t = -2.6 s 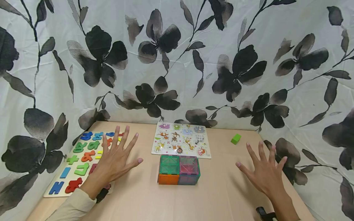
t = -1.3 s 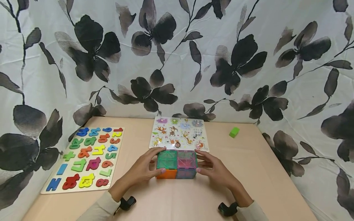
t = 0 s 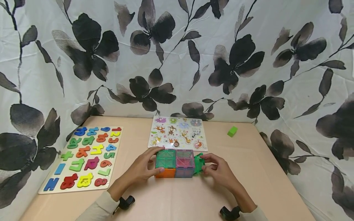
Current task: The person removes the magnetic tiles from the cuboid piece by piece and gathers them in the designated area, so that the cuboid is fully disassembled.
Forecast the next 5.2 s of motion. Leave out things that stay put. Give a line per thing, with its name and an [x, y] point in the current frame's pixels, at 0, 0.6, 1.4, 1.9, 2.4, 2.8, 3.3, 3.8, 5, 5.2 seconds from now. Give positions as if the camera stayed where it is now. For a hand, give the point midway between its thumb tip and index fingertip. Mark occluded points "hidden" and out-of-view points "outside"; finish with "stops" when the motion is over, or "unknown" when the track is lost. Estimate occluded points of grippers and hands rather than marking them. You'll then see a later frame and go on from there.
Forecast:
green square magnetic tile: [199, 164] [214, 152] [219, 147] stops
pink square magnetic tile: [185, 158] [185, 158] [185, 158] [184, 158] [184, 154] [204, 143] [238, 144] stops
right hand: [201, 164] [218, 152] [219, 148] [187, 159] [188, 155] [210, 145] [245, 144] [242, 146] [182, 169] [186, 171]

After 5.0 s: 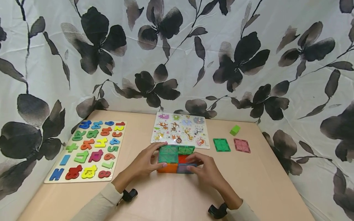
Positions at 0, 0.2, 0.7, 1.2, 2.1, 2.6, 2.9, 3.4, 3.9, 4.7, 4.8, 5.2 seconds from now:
blue square magnetic tile: [186, 169] [187, 168] [207, 163] [253, 146] [258, 147] stops
green square magnetic tile: [186, 150] [186, 150] [186, 150] [186, 150] [186, 150] [186, 150] [190, 150] [217, 158] [222, 163] stops
green square magnetic tile: [169, 154] [169, 154] [169, 154] [169, 154] [169, 154] [169, 154] [169, 154] [169, 154] [169, 154] [169, 153] [169, 152] [179, 145]
right hand: [185, 165] [189, 167] [215, 161] [261, 148] [224, 146] [186, 150] [195, 150] [225, 158] [225, 161] [173, 154] [174, 153] [186, 148]

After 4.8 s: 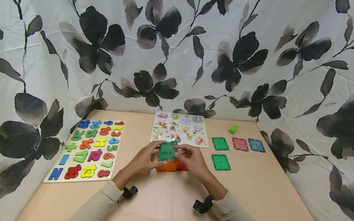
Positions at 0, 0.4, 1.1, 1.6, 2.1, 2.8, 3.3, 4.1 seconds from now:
green square magnetic tile: [168, 151] [178, 144] [234, 152] [242, 162] stops
red square magnetic tile: [181, 166] [181, 166] [181, 166] [181, 166] [181, 166] [184, 162] [184, 159] [245, 154]
right hand: [173, 152] [185, 147] [242, 155] [251, 163] [206, 159] [185, 164] [187, 162] [252, 156]

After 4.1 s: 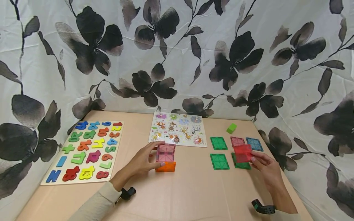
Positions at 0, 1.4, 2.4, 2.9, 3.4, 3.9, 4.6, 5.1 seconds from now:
red square magnetic tile: [243, 153] [256, 162] stops
orange square magnetic tile: [165, 167] [165, 167] [189, 167] [215, 180] [220, 183] stops
right hand: [250, 155] [184, 166] [196, 170] [224, 184] [212, 176] [171, 152] [171, 146] [176, 142]

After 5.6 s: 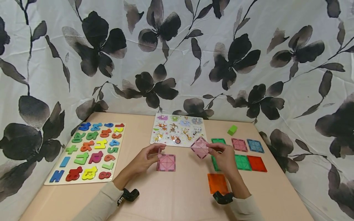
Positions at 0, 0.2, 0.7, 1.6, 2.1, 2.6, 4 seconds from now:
pink square magnetic tile: [201, 148] [217, 155] [242, 177] [245, 183] stops
pink square magnetic tile: [167, 163] [167, 163] [167, 163] [167, 163] [167, 162] [167, 163] [236, 172]
pink square magnetic tile: [158, 159] [158, 159] [158, 159] [159, 159] [157, 159] [153, 160] [177, 175]
left hand: [161, 152] [161, 152] [162, 152] [163, 152] [159, 152] [154, 157] [175, 175]
right hand: [207, 148] [224, 156] [252, 181] [211, 172] [170, 164] [167, 165] [234, 173]

